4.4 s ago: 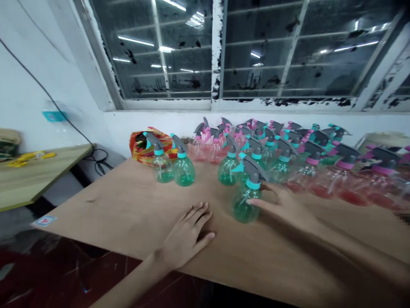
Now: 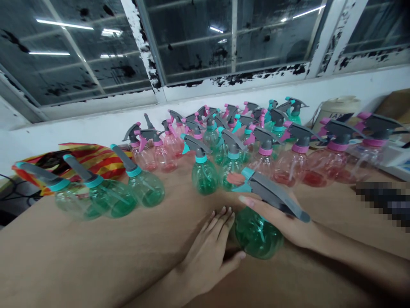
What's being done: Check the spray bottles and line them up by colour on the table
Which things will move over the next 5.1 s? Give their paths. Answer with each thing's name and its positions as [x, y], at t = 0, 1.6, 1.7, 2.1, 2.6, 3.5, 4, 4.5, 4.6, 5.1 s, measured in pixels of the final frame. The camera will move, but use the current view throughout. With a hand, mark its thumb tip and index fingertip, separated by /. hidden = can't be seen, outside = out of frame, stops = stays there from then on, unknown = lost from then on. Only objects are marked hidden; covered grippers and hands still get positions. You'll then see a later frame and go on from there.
green spray bottle with grey and teal trigger: [259, 224] [271, 218] [271, 217] [271, 217] [271, 217] [264, 221] stops
right hand: [242, 200]/[232, 182] [249, 198]/[242, 201] [249, 198]/[245, 205] unknown

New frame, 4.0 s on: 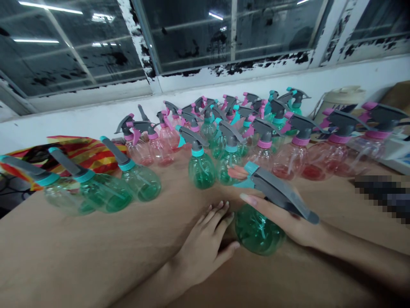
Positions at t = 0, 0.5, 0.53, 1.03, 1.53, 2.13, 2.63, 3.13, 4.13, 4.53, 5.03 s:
green spray bottle with grey and teal trigger: [260, 221] [260, 221] [260, 221] [261, 221] [259, 219] [260, 221] [262, 221] [262, 220] [173, 179] [171, 177] [170, 173]
left hand: [237, 246]/[233, 214] [238, 246]/[234, 214] [238, 246]/[234, 214] [238, 245]/[234, 215] [237, 245]/[234, 214] [238, 246]/[235, 214] [238, 245]/[235, 214] [239, 246]/[234, 215] [243, 251]/[236, 223] [243, 252]/[235, 222] [239, 249]/[234, 222]

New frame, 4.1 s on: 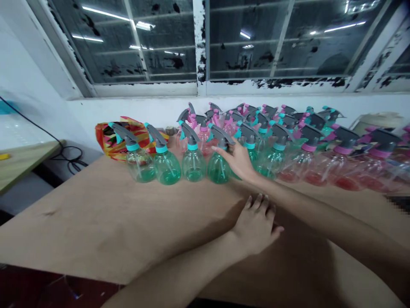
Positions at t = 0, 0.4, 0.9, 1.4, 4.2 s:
green spray bottle with grey and teal trigger: [250, 154] [250, 154] [250, 154] [247, 160] [324, 183]
left hand: [285, 229]/[274, 208] [285, 229]/[274, 207] [282, 226]/[273, 207] [256, 222]/[257, 206] [271, 212]/[268, 188]
right hand: [216, 148]/[217, 140] [216, 150]/[222, 137] [255, 152]/[256, 147] [241, 160]/[253, 153] [307, 169]/[297, 167]

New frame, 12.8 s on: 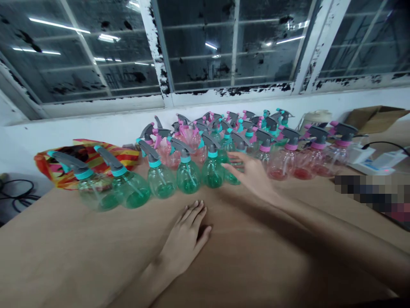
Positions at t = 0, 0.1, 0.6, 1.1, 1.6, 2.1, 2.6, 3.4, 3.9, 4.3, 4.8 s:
green spray bottle with grey and teal trigger: [236, 164] [236, 164] [237, 164] [249, 197] [283, 211] [276, 198] [270, 192] [268, 192] [269, 192] [274, 192] [276, 193]
left hand: [208, 227]/[208, 209] [208, 227]/[208, 209] [207, 225]/[208, 209] [245, 222]/[229, 188] [286, 246]/[269, 196] [244, 220]/[240, 191] [243, 217]/[240, 192] stops
right hand: [225, 164]/[227, 155] [238, 163]/[238, 159] [232, 164]/[243, 155] [252, 202]/[261, 188] [287, 201]/[273, 172] [269, 179]/[254, 170] [260, 171]/[253, 172] [259, 171]/[259, 175] [261, 175]/[252, 171] [264, 170]/[257, 175] [266, 170]/[261, 173]

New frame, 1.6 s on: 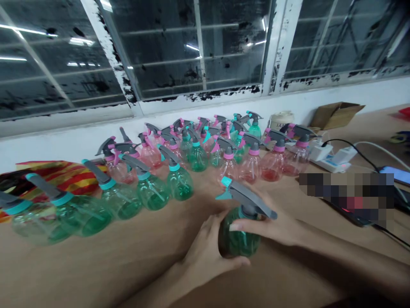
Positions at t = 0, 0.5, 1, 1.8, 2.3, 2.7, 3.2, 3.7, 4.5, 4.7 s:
green spray bottle with grey and teal trigger: [242, 227] [233, 215] [227, 209] [227, 209] [228, 208] [231, 209] stops
left hand: [246, 264]/[231, 210] [211, 236]/[208, 205] [210, 233]/[208, 206] [210, 230]/[208, 208] [209, 229]/[208, 207] [208, 229]/[207, 208] [209, 230]/[208, 209] stops
right hand: [231, 225]/[224, 190] [223, 197]/[209, 188] [213, 190]/[209, 190] [214, 189]/[215, 193] [217, 193]/[208, 189] [215, 189]/[212, 193] [217, 189]/[215, 191] [217, 187]/[222, 192] [216, 188]/[214, 190] [217, 189]/[218, 194]

